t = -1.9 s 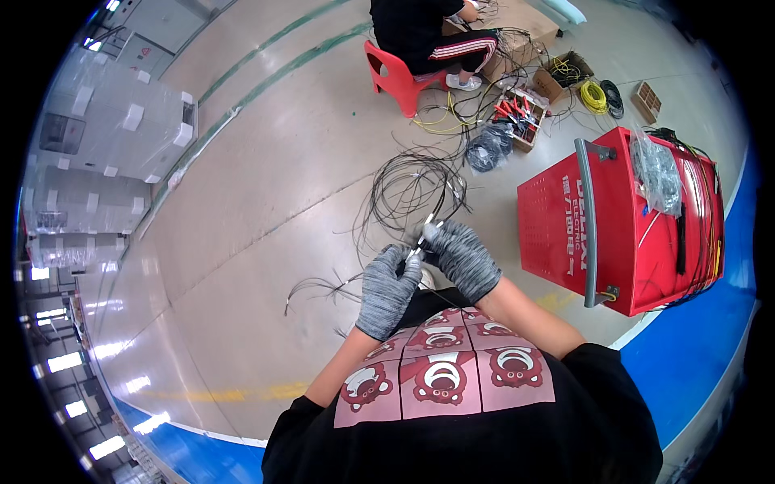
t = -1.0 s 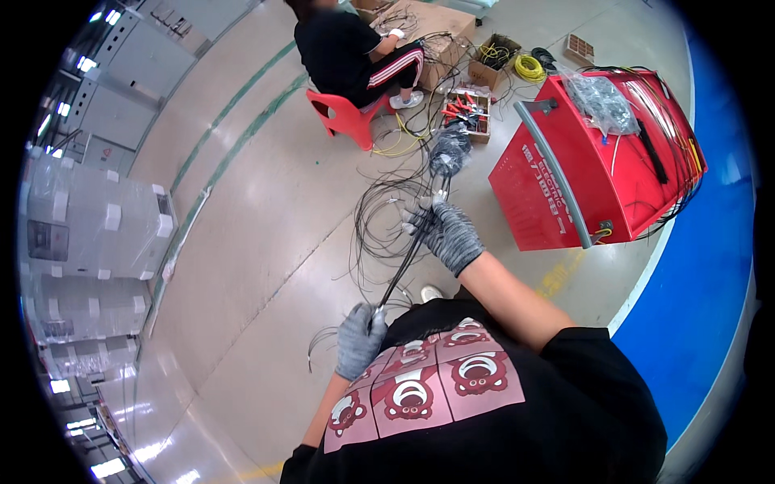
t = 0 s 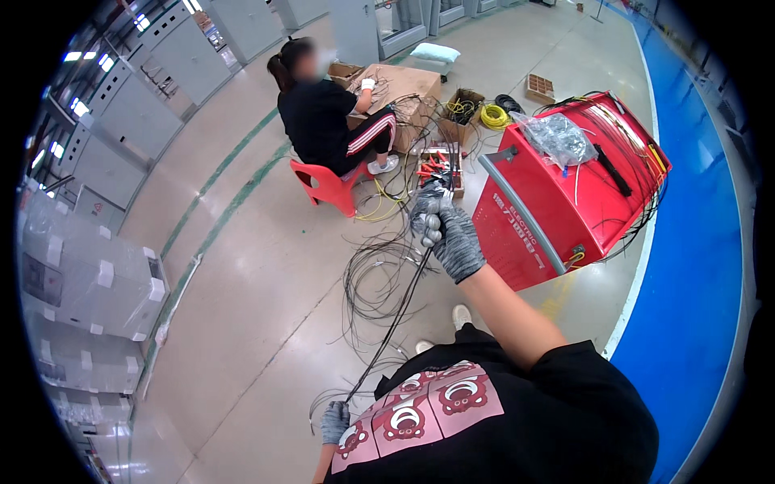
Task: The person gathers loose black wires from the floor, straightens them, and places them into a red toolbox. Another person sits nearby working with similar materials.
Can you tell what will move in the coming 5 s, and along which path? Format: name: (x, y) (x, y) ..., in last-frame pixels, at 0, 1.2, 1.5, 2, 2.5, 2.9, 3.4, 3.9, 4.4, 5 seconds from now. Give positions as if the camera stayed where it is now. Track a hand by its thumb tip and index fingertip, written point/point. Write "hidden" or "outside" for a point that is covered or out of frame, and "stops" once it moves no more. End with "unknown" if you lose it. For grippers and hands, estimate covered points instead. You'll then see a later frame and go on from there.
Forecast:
short black wire bundle with white labels: (397, 317) (520, 260) (519, 268) (508, 264) (495, 250) (461, 238) (453, 239) (472, 251) (452, 260) (421, 264)
black cable tie: hidden hidden hidden hidden hidden hidden (605, 102) (485, 246) (467, 260) (436, 266)
left hand: (345, 406)/(343, 406) (498, 234)/(503, 235) (504, 240)/(506, 246) (507, 254)/(511, 260) (494, 242)/(501, 246) (462, 229)/(470, 237) (454, 233)/(460, 231) (477, 253)/(480, 240) (457, 257)/(455, 248) (427, 267)/(417, 256)
right hand: (442, 199)/(434, 207) (570, 186)/(568, 181) (597, 156)/(597, 155) (591, 151)/(592, 150) (595, 150)/(595, 147) (600, 145)/(597, 136) (606, 98)/(605, 88) (487, 244)/(477, 228) (475, 268)/(474, 258) (445, 270)/(444, 265)

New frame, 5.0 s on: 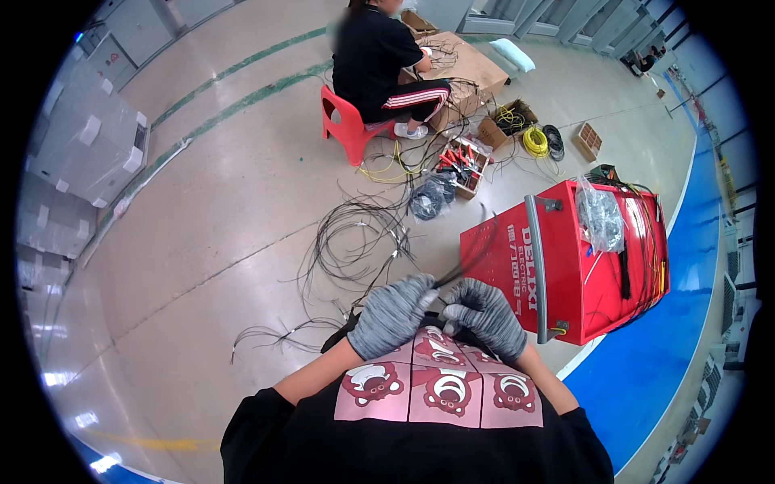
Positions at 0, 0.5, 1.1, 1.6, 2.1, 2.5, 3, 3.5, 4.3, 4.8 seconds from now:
short black wire bundle with white labels: (426, 290) (439, 282) (433, 257) (432, 254) (442, 260) (440, 272) (426, 265) (384, 277) (284, 303) (236, 308)
black cable tie: (441, 300) (440, 288) (448, 271) (439, 267) (440, 268) (448, 277) (452, 275) (405, 271) (263, 283) (211, 286)
left hand: (432, 298)/(425, 278) (437, 283)/(447, 273) (432, 263)/(444, 267) (432, 264)/(436, 254) (438, 274)/(439, 260) (442, 292)/(437, 282) (446, 275)/(450, 277) (412, 273)/(413, 265) (275, 291)/(275, 288) (191, 296)/(186, 294)
right hand: (449, 309)/(449, 303) (448, 292)/(449, 292) (464, 278)/(472, 272) (445, 277)/(455, 281) (445, 272)/(452, 272) (460, 286)/(460, 274) (459, 287)/(463, 281) (426, 284)/(431, 284) (503, 299)/(488, 314) (640, 244)/(650, 252)

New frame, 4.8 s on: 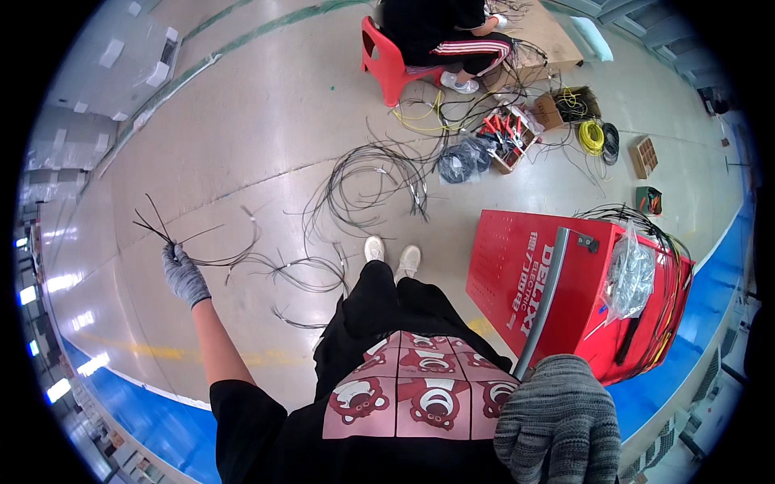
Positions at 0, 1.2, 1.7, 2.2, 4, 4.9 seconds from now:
short black wire bundle with white labels: (220, 263) (260, 252) stops
left hand: (177, 246)/(174, 242) (312, 254)/(310, 247) (324, 257)/(324, 251) (341, 269)/(338, 263) (363, 276)/(363, 272) (358, 193)/(366, 196)
right hand: outside outside (619, 369)/(547, 360) (632, 226)/(594, 172) (392, 202)/(391, 200) (379, 218)/(372, 213)

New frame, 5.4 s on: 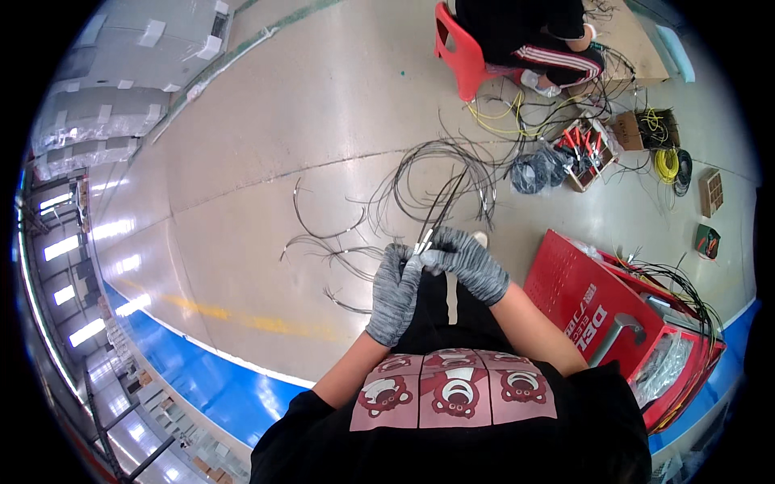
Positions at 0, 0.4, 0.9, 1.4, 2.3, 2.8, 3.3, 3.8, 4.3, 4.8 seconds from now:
medium black wire bundle with white labels: (423, 246) (422, 236) (412, 238) (404, 231) (398, 219) (414, 221) (421, 234) (372, 240) (325, 167) (383, 102)
left hand: (416, 258)/(416, 260) (412, 282)/(407, 282) (372, 302)/(361, 300) (352, 308)/(344, 309) (318, 297)/(310, 295) (316, 291)/(310, 290) (333, 305)/(338, 295) (345, 293)/(356, 295) (273, 195)/(274, 197) (377, 180)/(372, 172)
right hand: (427, 252)/(426, 253) (430, 258)/(424, 264) (387, 286)/(386, 282) (395, 289)/(387, 289) (484, 264)/(466, 266) (524, 280)/(503, 272) (526, 273)/(515, 273) (489, 264)/(475, 262) (487, 298)/(484, 298) (480, 283)/(476, 284)

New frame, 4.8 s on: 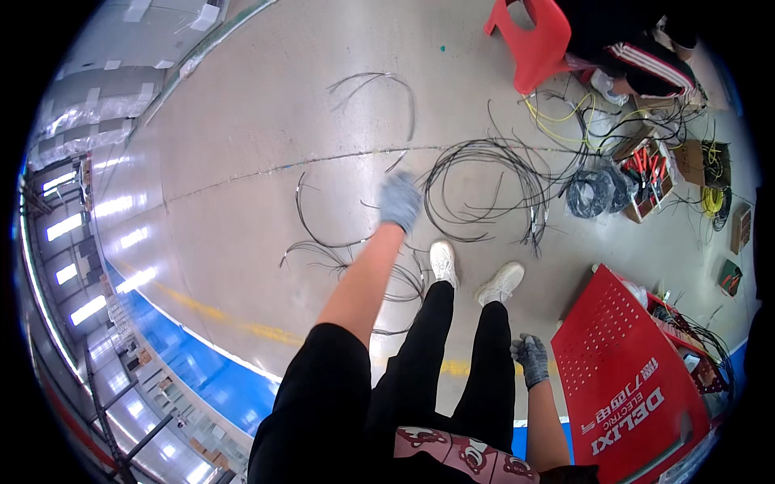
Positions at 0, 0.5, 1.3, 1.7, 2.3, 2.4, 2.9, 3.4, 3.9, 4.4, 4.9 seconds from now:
long black wire bundle with white labels: hidden (493, 152) (491, 151) (502, 156) (472, 278) (462, 307) (412, 455) outside outside (421, 477) (426, 479)
left hand: (408, 196)/(401, 184) (432, 326)/(435, 319) (431, 309)/(435, 305) (445, 317)/(447, 315) (450, 330)/(456, 322) (443, 346)/(450, 337) (404, 471)/(414, 463) outside outside outside outside
right hand: (528, 337)/(522, 335) (520, 278)/(519, 278) (528, 224)/(533, 223) (530, 247)/(533, 242) (446, 348)/(453, 338) (439, 364)/(444, 356) (438, 442)/(418, 434) outside outside outside outside

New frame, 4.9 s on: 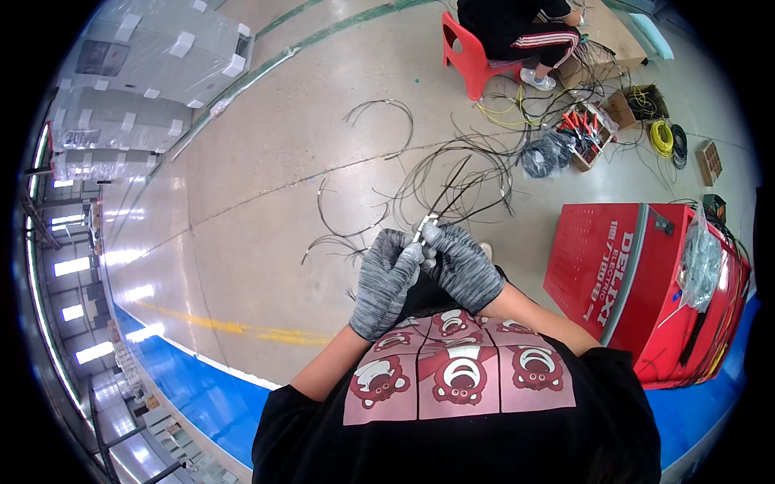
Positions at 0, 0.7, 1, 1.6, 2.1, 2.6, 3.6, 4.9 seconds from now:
long black wire bundle with white labels: (418, 237) (418, 234) (420, 237) (407, 242) (429, 235) (447, 252) (456, 239) (493, 219)
left hand: (415, 247)/(415, 253) (414, 246)/(414, 252) (413, 249)/(412, 255) (405, 249)/(406, 250) (424, 246)/(424, 250) (413, 281)/(407, 280) (294, 334)/(291, 333) (507, 213)/(517, 222)
right hand: (433, 227)/(425, 234) (423, 244)/(419, 243) (435, 231)/(429, 233) (479, 201)/(466, 215) (445, 229)/(432, 228) (506, 188)/(494, 191) (590, 138)/(585, 141) (473, 256)/(476, 245)

